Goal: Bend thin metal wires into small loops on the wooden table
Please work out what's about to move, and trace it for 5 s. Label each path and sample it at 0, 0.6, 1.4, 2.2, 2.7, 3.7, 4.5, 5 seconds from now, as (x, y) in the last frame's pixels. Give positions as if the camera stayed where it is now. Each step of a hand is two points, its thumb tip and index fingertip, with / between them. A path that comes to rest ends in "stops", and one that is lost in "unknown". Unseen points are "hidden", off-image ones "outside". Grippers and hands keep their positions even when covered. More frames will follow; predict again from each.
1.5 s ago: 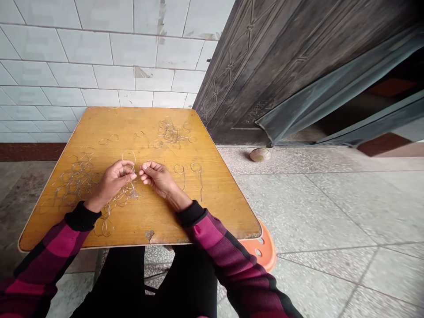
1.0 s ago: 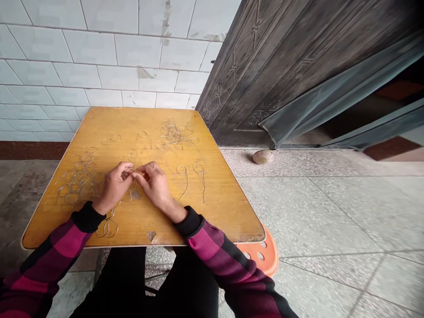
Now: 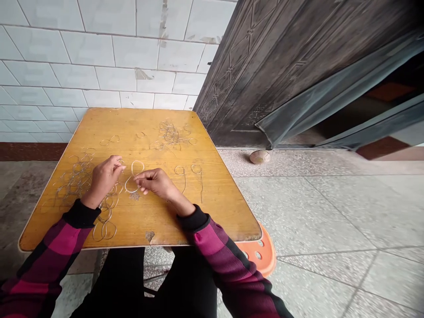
left hand: (122, 166)/(122, 159) (133, 178)/(141, 174) (137, 175)/(135, 175) (141, 179)/(140, 184) (135, 177)/(135, 181) (134, 175)/(136, 165) (135, 172)/(132, 174) (131, 167)/(128, 170)
right hand: (134, 181)/(134, 181) (144, 175)/(150, 171) (144, 167)/(145, 168) (141, 171)/(140, 173) (134, 183)/(133, 186) (141, 175)/(141, 179) (142, 174)/(141, 173) (135, 179)/(138, 183)

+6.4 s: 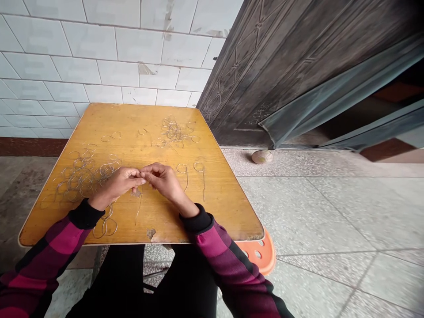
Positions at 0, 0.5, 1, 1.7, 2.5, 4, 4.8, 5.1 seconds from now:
thin metal wire piece: (140, 187) (145, 176) (147, 176) (143, 176) (141, 186) (155, 166) (153, 173) (149, 173)
left hand: (147, 180)/(145, 184) (147, 179)/(146, 180) (145, 174)/(146, 181) (143, 172)/(144, 178) (139, 168)/(139, 164) (153, 188)/(153, 187) (141, 172)/(141, 177) (142, 170)/(140, 176)
right hand: (142, 172)/(142, 173) (151, 166)/(154, 171) (149, 164)/(152, 168) (144, 170)/(145, 175) (140, 171)/(142, 180) (161, 156)/(160, 165) (153, 161)/(153, 168) (146, 163)/(147, 172)

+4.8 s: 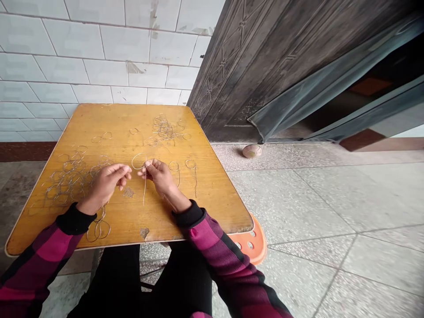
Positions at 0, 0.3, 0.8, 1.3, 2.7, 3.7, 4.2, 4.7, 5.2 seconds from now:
thin metal wire piece: (142, 172) (139, 173) (167, 176) (158, 174) (156, 171) stops
tangle of wire loops: (74, 178) (74, 178) (74, 178) (74, 178) (84, 179) (94, 180) (89, 179) (90, 176) (82, 179)
left hand: (132, 172)/(132, 177) (133, 170)/(131, 176) (133, 174)/(132, 178) (137, 180)/(137, 182) (107, 184)/(107, 177) (89, 174)/(89, 177) (83, 171)/(86, 176) (88, 172)/(88, 177) (75, 180)/(75, 173)
right hand: (143, 160)/(145, 168) (137, 163)/(138, 172) (166, 163)/(170, 170) (163, 165)/(164, 169) (109, 160)/(99, 161) (127, 157)/(128, 158) (110, 160)/(117, 161) (106, 164)/(108, 162) (118, 164)/(118, 156)

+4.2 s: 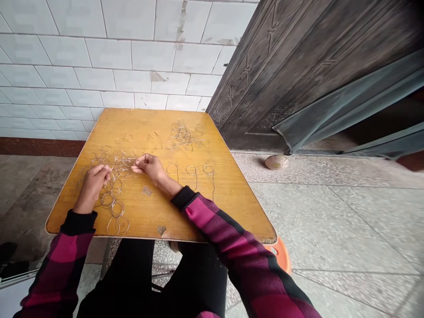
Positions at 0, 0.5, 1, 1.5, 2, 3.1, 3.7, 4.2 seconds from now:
tangle of wire loops: (114, 175) (114, 172) (109, 175) (104, 175) (104, 175) (114, 173) (117, 176) (117, 180)
figure-eight wire: (118, 226) (118, 226) (118, 226) (107, 223) (111, 223) (131, 218) stops
left hand: (109, 167)/(111, 172) (112, 169)/(111, 174) (104, 175)/(103, 168) (100, 227)/(105, 227) (107, 229)/(113, 229) (108, 165)/(109, 166) (122, 158)/(123, 163) (120, 159)/(124, 156)
right hand: (133, 160)/(139, 161) (128, 163)/(131, 161) (138, 164)/(140, 156) (115, 229)/(114, 230) (115, 235)/(114, 235) (137, 153)/(141, 154) (142, 150)/(146, 152) (129, 162)/(128, 165)

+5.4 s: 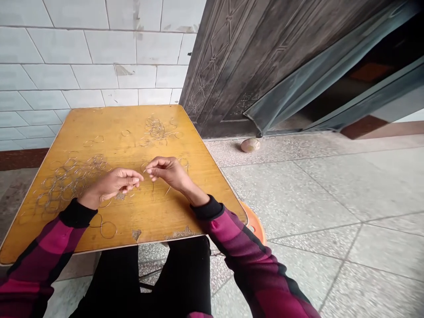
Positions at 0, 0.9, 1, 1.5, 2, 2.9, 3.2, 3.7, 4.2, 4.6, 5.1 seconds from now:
thin metal wire piece: (144, 175) (143, 187) (144, 187) (146, 194) (147, 195) (130, 175) (127, 176) (141, 180) (144, 175) (143, 181) (145, 180)
left hand: (140, 180)/(142, 181) (140, 188)/(141, 194) (141, 190)/(140, 196) (143, 196)/(145, 197) (148, 198)/(147, 200) (128, 166)/(127, 168) (124, 162)/(122, 164) (141, 175)/(142, 180) (146, 181)/(147, 185) (147, 181)/(146, 188) (147, 182)/(146, 190)
right hand: (147, 171)/(147, 170) (149, 175)/(149, 180) (149, 176)/(149, 181) (147, 180)/(148, 186) (146, 183)/(148, 187) (136, 183)/(139, 187) (130, 191)/(131, 198) (144, 173)/(142, 172) (143, 171)/(142, 173) (143, 172)/(143, 169) (144, 171)/(149, 179)

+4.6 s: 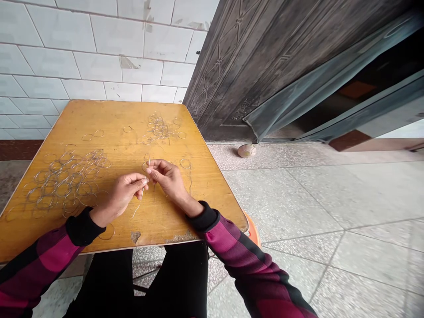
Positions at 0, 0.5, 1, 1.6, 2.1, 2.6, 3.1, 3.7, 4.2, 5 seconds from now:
thin metal wire piece: (145, 180) (147, 179) (150, 180) (167, 181) (153, 196) (148, 188) (145, 184) (143, 183) (146, 181) (210, 187)
left hand: (149, 180)/(147, 187) (149, 182)/(147, 190) (149, 192)/(146, 198) (146, 226)/(144, 230) (146, 181)/(144, 188) (138, 170)/(135, 176) (139, 170)/(136, 176) (139, 169)/(138, 175) (139, 170)/(138, 172) (138, 175)/(138, 174)
right hand: (146, 170)/(145, 167) (147, 169)/(151, 178) (155, 172)/(164, 180) (165, 175)/(176, 181) (148, 194)/(160, 196) (148, 181)/(143, 179) (148, 176)/(146, 177) (146, 174)/(147, 177) (146, 172)/(148, 177) (204, 174)/(209, 180)

